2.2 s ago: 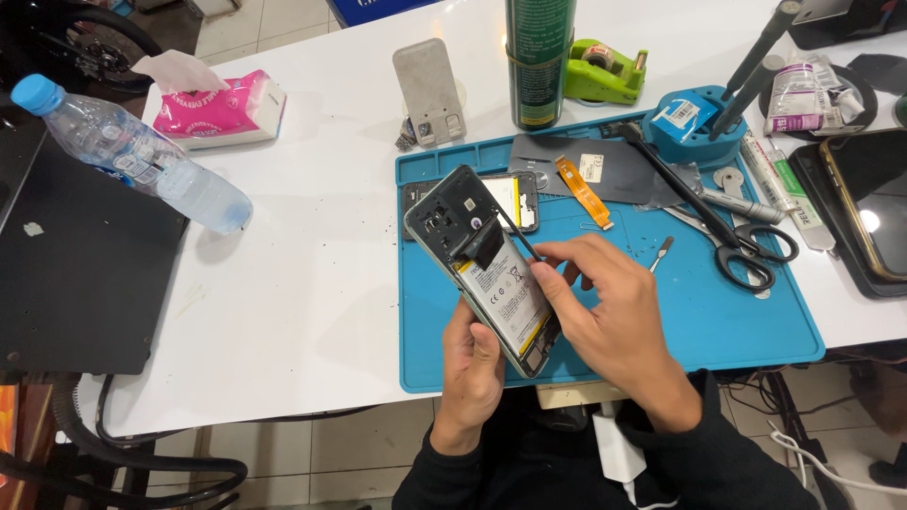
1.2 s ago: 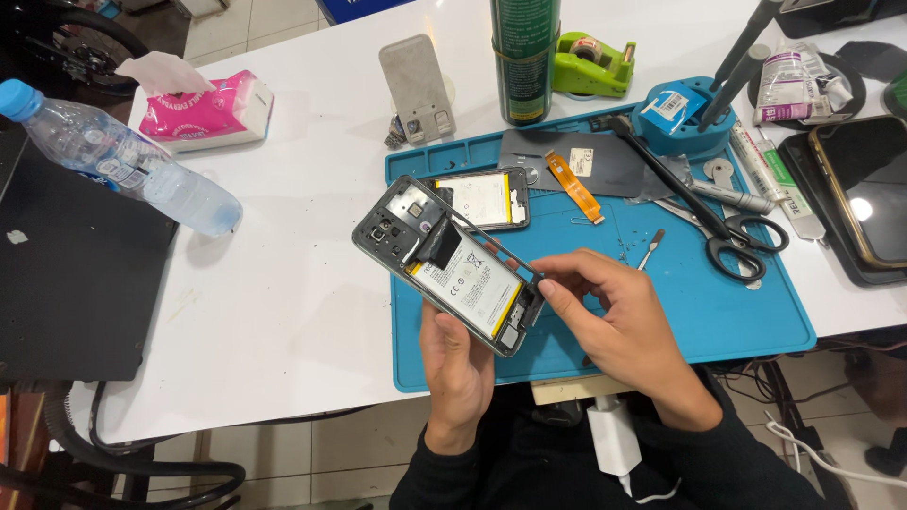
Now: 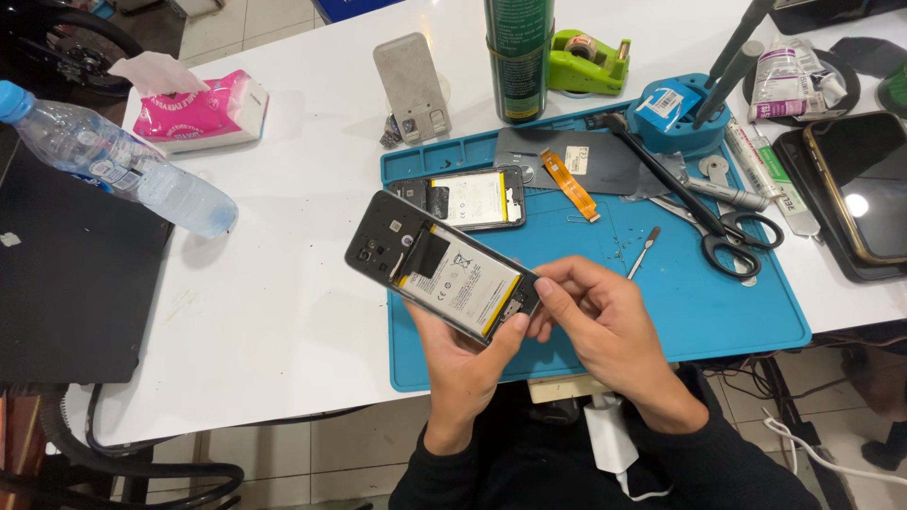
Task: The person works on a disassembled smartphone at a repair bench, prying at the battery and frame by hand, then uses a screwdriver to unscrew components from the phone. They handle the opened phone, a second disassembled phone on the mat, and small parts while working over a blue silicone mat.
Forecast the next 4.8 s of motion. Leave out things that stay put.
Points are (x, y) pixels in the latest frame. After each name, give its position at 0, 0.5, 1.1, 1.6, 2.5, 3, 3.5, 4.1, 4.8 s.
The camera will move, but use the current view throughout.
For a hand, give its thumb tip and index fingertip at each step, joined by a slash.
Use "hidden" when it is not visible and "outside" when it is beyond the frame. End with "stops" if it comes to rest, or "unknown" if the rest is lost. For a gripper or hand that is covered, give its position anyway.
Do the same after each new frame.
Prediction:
opened smartphone with exposed battery: (444, 268) (446, 267) (448, 266) (456, 268) (514, 289) (529, 301) (536, 311) stops
left hand: (516, 319)/(436, 254) (520, 317)/(457, 260) (519, 316)/(434, 253) (525, 324)/(461, 261) (548, 379)/(505, 262) (557, 395)/(529, 272) (554, 404)/(538, 275) (553, 415)/(542, 278) (554, 404)/(536, 282)
right hand: (543, 287)/(527, 284) (537, 294)/(536, 295) (533, 295)/(539, 301) (546, 290)/(549, 310) (567, 295)/(576, 318) (576, 279)/(576, 305) (581, 268)/(581, 302) (581, 250)/(565, 282) (582, 237)/(552, 257)

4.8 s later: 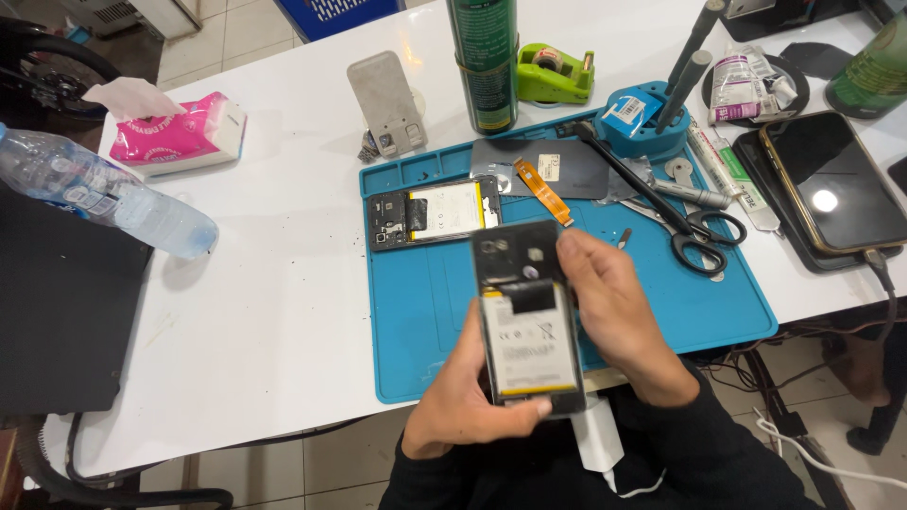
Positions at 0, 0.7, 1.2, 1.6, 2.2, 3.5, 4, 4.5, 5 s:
opened smartphone with exposed battery: (526, 320) (519, 331) (530, 347) (525, 353) (515, 358) (504, 303) (495, 304) stops
left hand: (541, 407)/(519, 288) (470, 349)/(446, 296) (455, 349)/(464, 344) (515, 380)/(510, 360) (472, 389)/(459, 363) (504, 343)/(471, 273) (465, 350)/(434, 279) (443, 350)/(425, 274) (440, 361)/(415, 276)
right hand: (561, 242)/(533, 262) (595, 386)/(516, 308) (610, 391)/(511, 327) (599, 389)/(502, 329) (583, 415)/(503, 327) (564, 348)/(553, 264) (554, 341)/(548, 262) (564, 333)/(550, 252) (564, 339)/(559, 251)

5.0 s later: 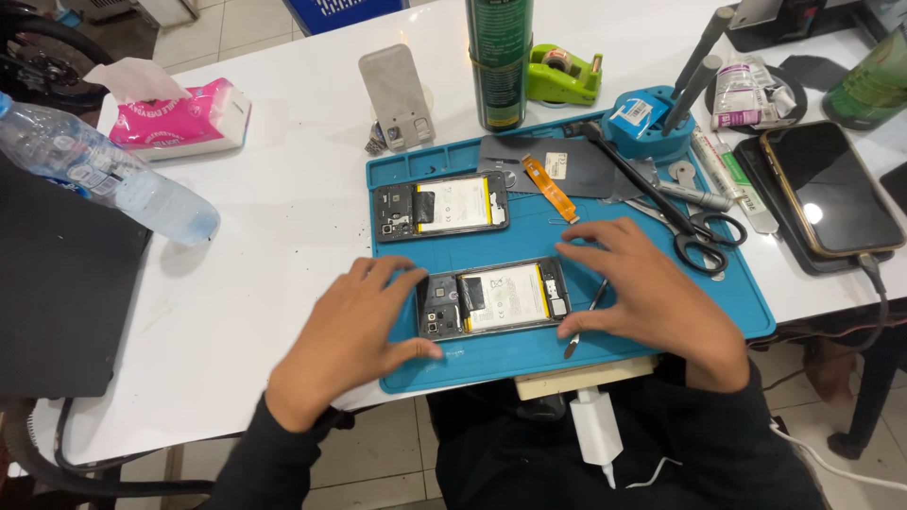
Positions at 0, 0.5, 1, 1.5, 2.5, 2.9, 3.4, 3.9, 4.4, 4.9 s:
opened smartphone with exposed battery: (492, 299) (492, 299) (509, 302) (516, 297) (500, 308) (500, 308) (500, 308) (500, 308) (500, 308) (519, 291)
gray precision screwdriver: (692, 195) (697, 199) (702, 201) (714, 193) (707, 260) (654, 261) (628, 255) (628, 255) (628, 252) (603, 232)
left hand: (439, 356)/(416, 271) (514, 267)/(511, 215) (522, 338)/(521, 261) (540, 329)/(534, 257) (571, 255)/(574, 246) (544, 244)/(540, 255) (535, 240)/(534, 259) (534, 240)/(533, 258) (537, 244)/(535, 258) (553, 317)/(552, 268)
right hand: (562, 337)/(560, 250) (653, 239)/(664, 208) (711, 220)/(712, 206) (732, 199)/(740, 187) (670, 264)/(689, 236) (628, 278)/(651, 256) (595, 273)/(621, 256) (593, 273)/(616, 255) (596, 270)/(617, 250) (578, 254)/(628, 214)

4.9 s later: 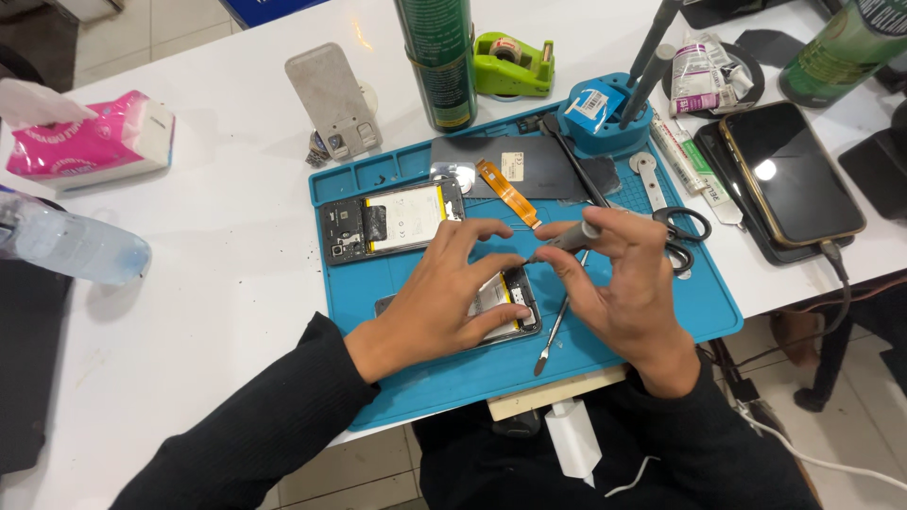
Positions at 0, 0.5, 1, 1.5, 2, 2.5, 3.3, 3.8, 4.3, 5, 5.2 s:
opened smartphone with exposed battery: (485, 303) (487, 299) (487, 298) (486, 300) (486, 302) (470, 324) stops
gray precision screwdriver: (565, 239) (546, 240) (547, 234) (536, 238) (539, 231) (631, 191) (638, 192) (633, 201) (593, 246) (580, 246) (582, 246)
left hand: (524, 319)/(521, 268) (530, 316)/(525, 262) (531, 308)/(525, 251) (536, 314)/(526, 246) (535, 315)/(523, 243) (550, 275)/(548, 248) (544, 244)/(536, 231) (503, 261)/(492, 256) (506, 240)/(511, 247) (494, 238)/(503, 248) (496, 240)/(504, 250)
right hand: (545, 253)/(592, 212) (544, 257)/(552, 215) (542, 248)/(549, 201) (542, 269)/(533, 219) (542, 250)/(545, 204) (622, 200)/(672, 155) (630, 198)/(687, 166) (625, 204)/(678, 169) (588, 253)/(655, 234) (578, 259)/(638, 241) (580, 256)/(639, 241)

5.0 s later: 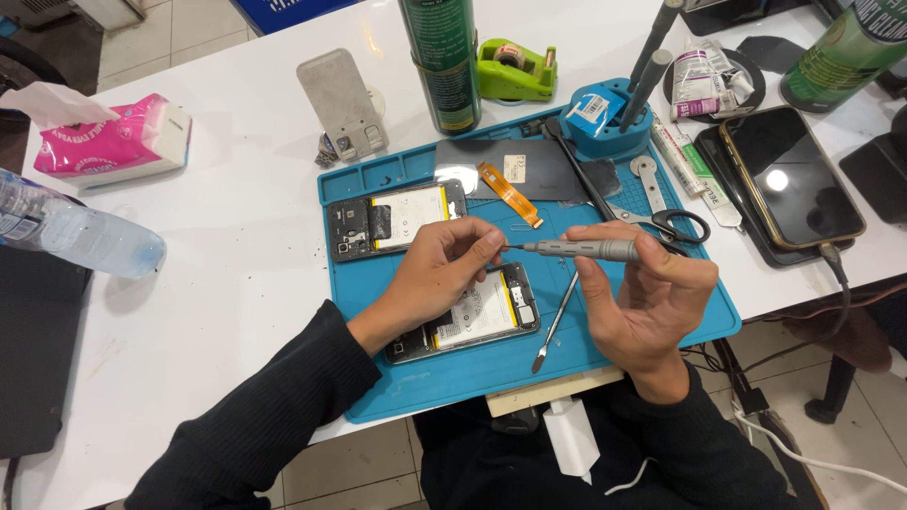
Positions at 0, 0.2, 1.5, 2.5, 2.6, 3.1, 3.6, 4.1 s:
opened smartphone with exposed battery: (466, 316) (466, 316) (494, 320) (499, 320) (501, 319) (469, 317) stops
gray precision screwdriver: (581, 248) (583, 248) (559, 307) (551, 313) (549, 314) (688, 231) (700, 232) (708, 231)
left hand: (498, 240)/(507, 251) (499, 242)/(508, 252) (532, 360)/(531, 328) (540, 347)/(543, 309) (540, 346)/(541, 306) (562, 285)/(567, 266) (574, 269)/(573, 259) (555, 268)/(565, 253)
right hand: (580, 261)/(638, 243) (582, 259)/(639, 243) (565, 325)/(574, 290) (564, 345)/(561, 306) (553, 335)/(548, 296) (669, 247)/(743, 207) (682, 241)/(771, 208) (687, 240)/(783, 210)

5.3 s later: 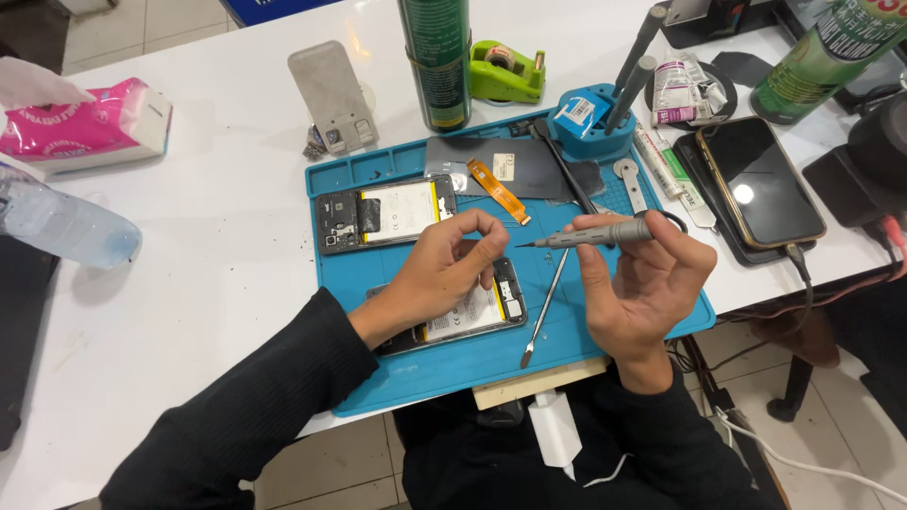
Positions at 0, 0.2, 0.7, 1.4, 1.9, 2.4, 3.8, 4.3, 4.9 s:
opened smartphone with exposed battery: (456, 313) (456, 313) (456, 313) (465, 307) (475, 307) (477, 310) (454, 314) stops
gray precision screwdriver: (592, 235) (591, 239) (581, 244) (580, 245) (546, 271) (535, 287) (600, 243) (626, 232) (595, 238)
left hand: (505, 240)/(503, 253) (499, 240)/(507, 248) (492, 236)/(502, 250) (510, 299)/(515, 271) (514, 337)/(513, 304) (519, 341)/(519, 295) (533, 249)/(537, 235) (543, 243)/(532, 232) (504, 248)/(506, 254)
right hand: (580, 246)/(647, 218) (580, 250)/(650, 226) (570, 254)/(636, 238) (574, 259)/(627, 219) (543, 290)/(563, 244) (525, 304)/(543, 269) (588, 264)/(636, 212) (611, 247)/(673, 198) (581, 253)/(652, 214)

